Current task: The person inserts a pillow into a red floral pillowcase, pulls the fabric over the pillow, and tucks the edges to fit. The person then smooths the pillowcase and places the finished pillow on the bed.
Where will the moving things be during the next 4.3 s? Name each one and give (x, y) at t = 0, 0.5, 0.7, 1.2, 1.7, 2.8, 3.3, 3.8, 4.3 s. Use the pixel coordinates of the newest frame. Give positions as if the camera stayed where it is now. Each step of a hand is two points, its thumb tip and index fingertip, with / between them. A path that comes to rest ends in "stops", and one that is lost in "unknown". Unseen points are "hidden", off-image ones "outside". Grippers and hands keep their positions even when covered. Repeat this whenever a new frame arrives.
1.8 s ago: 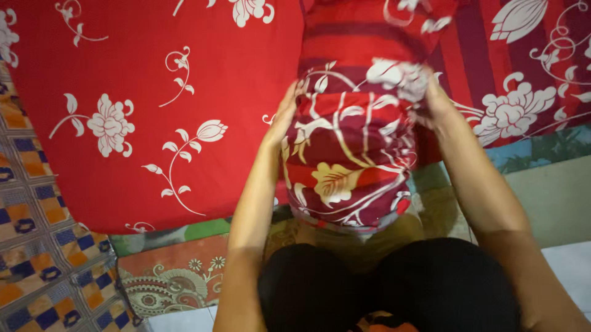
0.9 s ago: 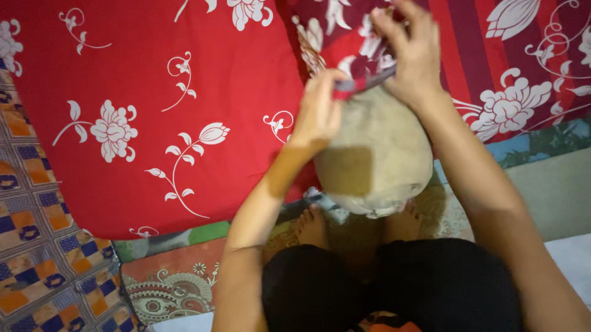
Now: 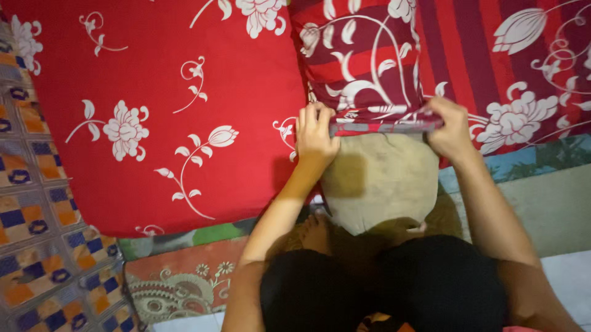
red floral pillowcase: (360, 65) (357, 62) (364, 67) (362, 79) (335, 49) (313, 64) (317, 69) (334, 83) (326, 70)
beige bolster pillow: (380, 183) (378, 178) (386, 188) (381, 195) (355, 145) (318, 156) (322, 154) (339, 173) (330, 159)
left hand: (335, 135)/(331, 116) (330, 108)/(332, 81) (372, 131)/(372, 114) (330, 109)/(307, 79) (290, 42)/(284, 32) (261, 115)/(259, 104) (269, 112)/(266, 99) (287, 139)/(286, 131) (294, 124)/(298, 110)
right hand: (424, 116)/(421, 105) (385, 120)/(395, 87) (398, 97)/(406, 85) (415, 57)/(420, 42) unknown

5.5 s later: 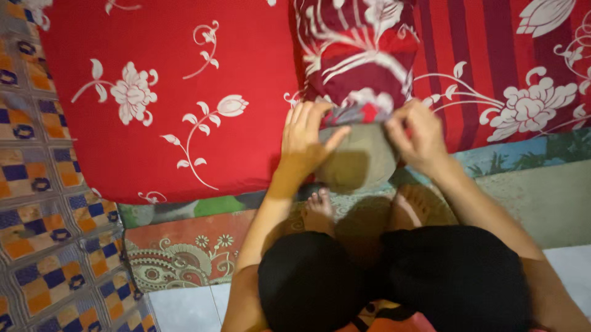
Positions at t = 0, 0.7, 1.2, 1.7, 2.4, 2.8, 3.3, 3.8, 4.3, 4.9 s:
red floral pillowcase: (356, 60) (339, 67) (343, 37) outside hidden hidden hidden hidden hidden hidden
beige bolster pillow: (358, 157) (345, 158) (359, 107) (402, 75) hidden hidden hidden hidden hidden hidden
left hand: (340, 126)/(329, 111) (311, 137)/(299, 127) (307, 97)/(296, 84) (332, 54)/(333, 28) unknown
right hand: (384, 119)/(390, 116) (400, 127)/(401, 109) (415, 70)/(416, 50) (452, 48)/(450, 37) unknown

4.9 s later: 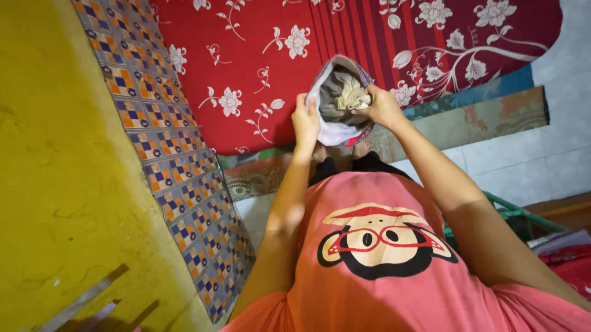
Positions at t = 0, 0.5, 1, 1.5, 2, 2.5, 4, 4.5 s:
red floral pillowcase: (337, 132) (346, 116) (336, 127) (354, 104) (355, 104) (363, 103) (356, 98) (357, 101)
left hand: (313, 95)/(310, 94) (296, 99)/(293, 96) (306, 102)/(302, 99) (295, 104)/(291, 100) (295, 102)/(306, 94) (332, 118)/(330, 105) (359, 98)/(363, 92) (349, 98)/(354, 92)
right hand: (354, 111)/(364, 96) (392, 94)/(393, 77) (372, 98)/(376, 83) (415, 83)/(414, 73) (416, 84)/(412, 76) (419, 86)/(417, 75) (377, 98)/(372, 82) (389, 86)/(383, 82)

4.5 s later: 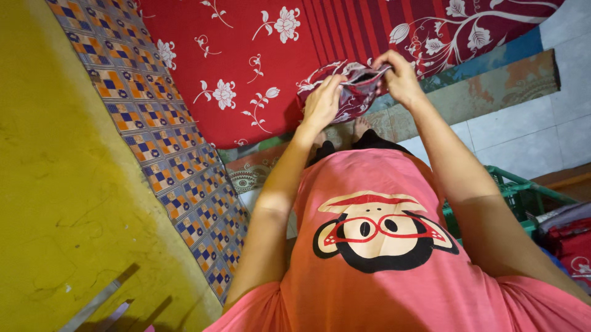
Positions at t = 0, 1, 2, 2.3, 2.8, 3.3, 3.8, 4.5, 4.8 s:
red floral pillowcase: (349, 89) (336, 84) (339, 91) (342, 91) (342, 85) (352, 102) (367, 150) (378, 170) (380, 177)
left hand: (339, 87)/(344, 80) (341, 98)/(338, 89) (343, 105)/(340, 78) (358, 112)/(345, 70) (353, 92)/(350, 82) (357, 116)/(360, 103) (364, 160)/(370, 150) (377, 173)/(386, 164) (365, 185)/(380, 179)
right hand: (382, 70)/(374, 66) (349, 100)/(347, 80) (356, 101)/(353, 85) (352, 102)/(350, 84) (348, 119)/(369, 79) (361, 125)/(370, 111) (361, 161)/(376, 156) (363, 175)/(391, 180) (370, 187)/(378, 187)

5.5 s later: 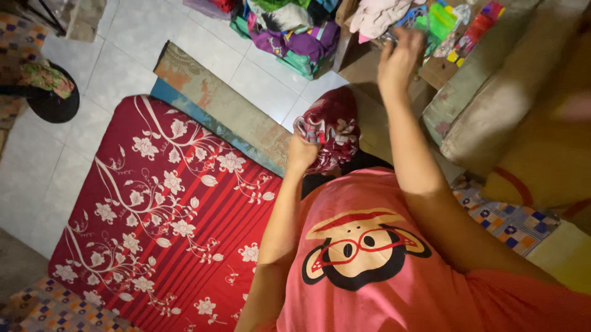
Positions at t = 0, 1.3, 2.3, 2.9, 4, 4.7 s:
red floral pillowcase: (328, 131) (221, 132) (212, 115) (212, 130) (212, 132) (187, 138)
purple hair tie: hidden (221, 45) outside outside stops
small elastic band: hidden (244, 61) outside (211, 100) (207, 116) hidden
left hand: (320, 140)/(315, 130) (219, 136)/(209, 130) (218, 123)/(212, 121) (224, 131)/(210, 130) (219, 127)/(213, 127) (206, 139)/(183, 140)
right hand: (387, 48)/(394, 34) (236, 46)/(238, 47) outside (204, 97)/(193, 96) (199, 109)/(200, 113) (194, 136)/(168, 133)

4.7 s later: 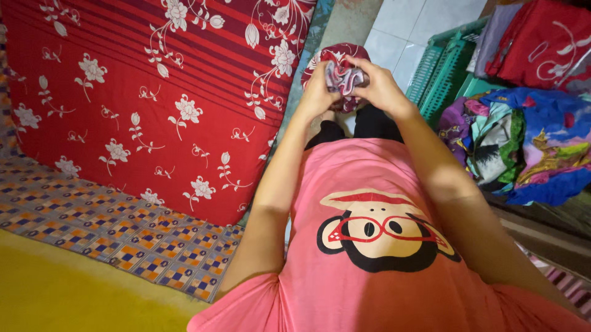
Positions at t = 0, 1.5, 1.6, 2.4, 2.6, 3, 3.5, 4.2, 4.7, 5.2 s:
red floral pillowcase: (340, 76) (334, 74) (335, 71) (336, 66) (333, 62) (336, 64) (339, 67) (340, 60) (335, 67) (340, 59)
left hand: (340, 93)/(331, 63) (335, 87)/(331, 59) (342, 81)/(334, 51) (337, 74)/(334, 52) (327, 60)/(319, 46) (337, 63)/(337, 59) (334, 72)/(333, 66) (343, 73)/(334, 64) (344, 74)/(340, 67) (336, 56)/(337, 59)
right hand: (348, 93)/(346, 57) (337, 84)/(347, 54) (339, 79)/(347, 49) (356, 55)/(360, 37) (337, 77)/(340, 41) (340, 72)/(338, 38) (351, 56)/(350, 45) (354, 68)/(359, 59) (350, 70)/(354, 64) (344, 73)/(351, 69)

